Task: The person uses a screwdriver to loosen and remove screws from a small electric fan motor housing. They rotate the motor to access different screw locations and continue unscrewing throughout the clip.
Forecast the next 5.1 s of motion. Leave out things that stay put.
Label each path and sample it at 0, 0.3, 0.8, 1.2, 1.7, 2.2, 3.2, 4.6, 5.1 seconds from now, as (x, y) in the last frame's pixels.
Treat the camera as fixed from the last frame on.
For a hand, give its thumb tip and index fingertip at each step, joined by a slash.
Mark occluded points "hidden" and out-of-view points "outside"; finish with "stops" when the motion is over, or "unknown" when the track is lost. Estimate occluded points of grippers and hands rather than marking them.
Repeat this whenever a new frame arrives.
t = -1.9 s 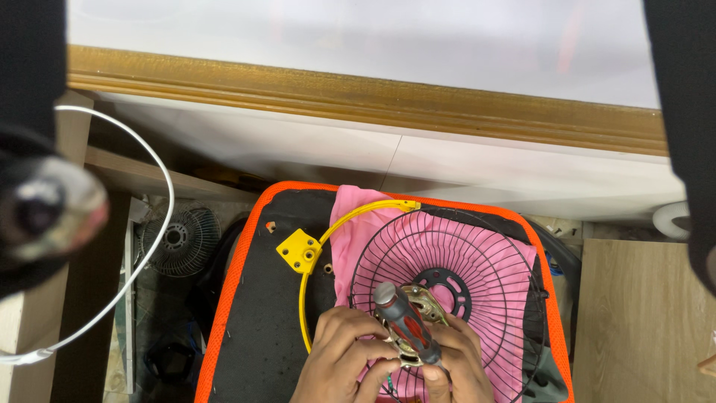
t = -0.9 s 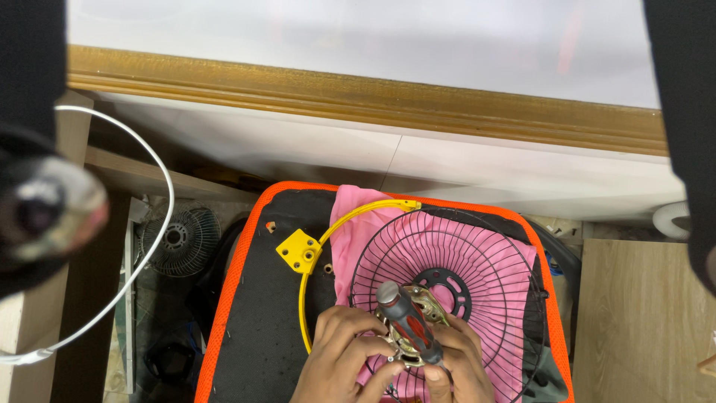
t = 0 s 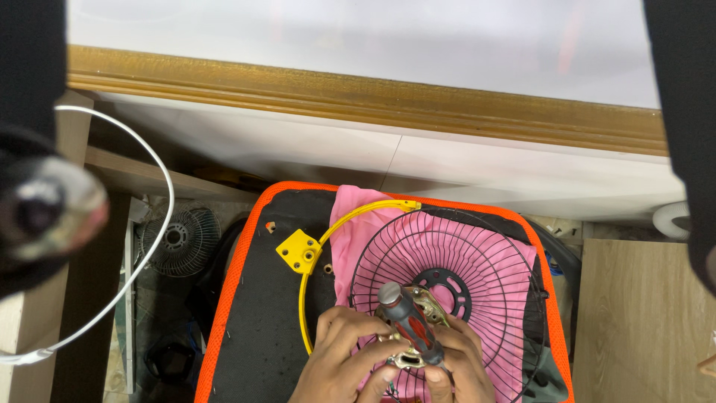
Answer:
red and black screwdriver: (415, 330) (415, 330) (415, 330) (416, 331) (417, 330) (419, 330) (428, 333) (411, 332) (414, 248)
metal fan motor: (415, 327) (415, 327) (414, 327) (413, 328) (413, 328) (413, 329) (414, 332) (406, 336) (388, 320)
left hand: (395, 373)/(396, 349) (395, 368)/(403, 354) (400, 374)/(390, 347) (402, 368)/(390, 351) (398, 368)/(395, 358) (401, 381)/(387, 349) (407, 378)/(390, 358) (400, 382)/(390, 366) (378, 360)/(369, 346)
right hand: (434, 362)/(425, 350) (432, 365)/(425, 351) (434, 364)/(425, 351) (436, 362)/(425, 350) (433, 365)/(427, 352) (436, 364)/(428, 352) (438, 366)/(435, 357) (429, 370)/(426, 351) (424, 295)/(401, 289)

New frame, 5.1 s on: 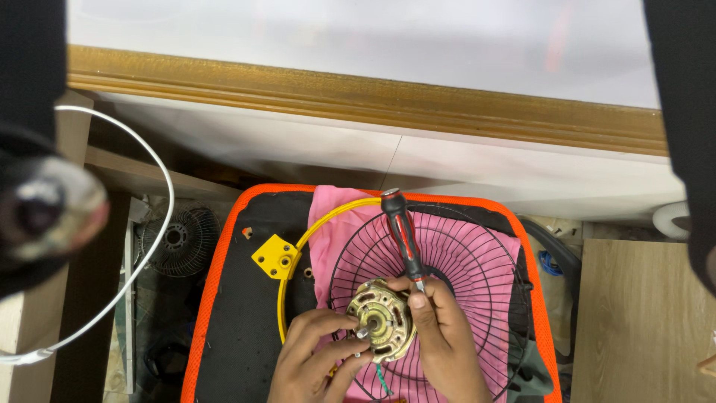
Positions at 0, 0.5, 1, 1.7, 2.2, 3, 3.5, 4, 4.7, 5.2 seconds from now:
red and black screwdriver: (407, 249) (433, 252) (408, 259) (404, 239) (405, 245) (407, 247) (410, 249) (424, 257) (426, 260) (414, 269)
metal fan motor: (380, 320) (381, 325) (384, 327) (382, 322) (382, 327) (384, 328) (388, 330) (397, 337) (400, 340) (395, 345)
small silver screw: (357, 354) hidden hidden (349, 341) (347, 348) (348, 343) (355, 345) (365, 351) (367, 359) (363, 351)
left hand: (370, 360)/(361, 346) (357, 352)/(352, 345) (360, 354)/(355, 350) (354, 342)/(347, 338) (357, 348)/(340, 343) (360, 345)/(342, 341) (364, 350)/(349, 344) (379, 360)/(361, 345) (384, 362)/(362, 350) (370, 347)/(360, 344)
right hand: (416, 295)/(394, 290) (441, 300)/(424, 306) (423, 304)/(405, 294) (420, 283)/(407, 292) (420, 290)/(407, 296) (422, 291)/(409, 296) (423, 294)/(414, 299) (436, 302)/(424, 303) (437, 305)/(426, 316) (428, 315)/(429, 326)

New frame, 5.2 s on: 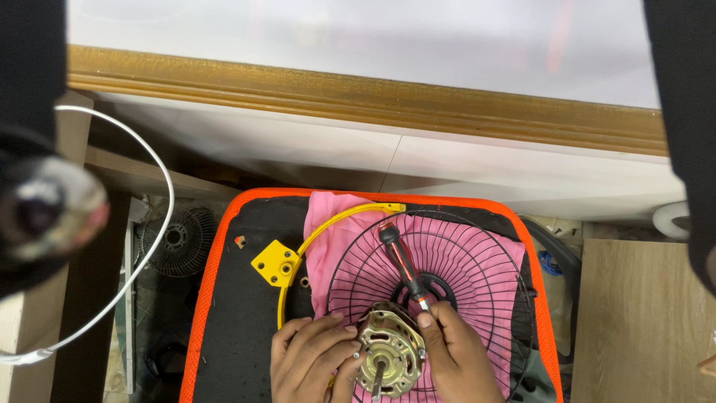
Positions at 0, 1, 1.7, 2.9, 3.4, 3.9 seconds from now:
red and black screwdriver: (408, 272) (427, 262) (413, 398) (408, 391) (390, 386) (396, 348)
metal fan motor: (388, 349) (386, 355) (395, 337) (391, 326) (390, 316) (386, 316)
left hand: (363, 351)/(352, 349) (372, 352)/(368, 341) (382, 356)/(379, 340) (378, 347)/(380, 336) (375, 336)/(371, 315) (367, 331)/(370, 315)
right hand: (422, 318)/(424, 329) (439, 316)/(425, 318) (384, 373)/(367, 359) (382, 374)/(378, 350) (365, 351)/(367, 337) (379, 357)/(359, 321)

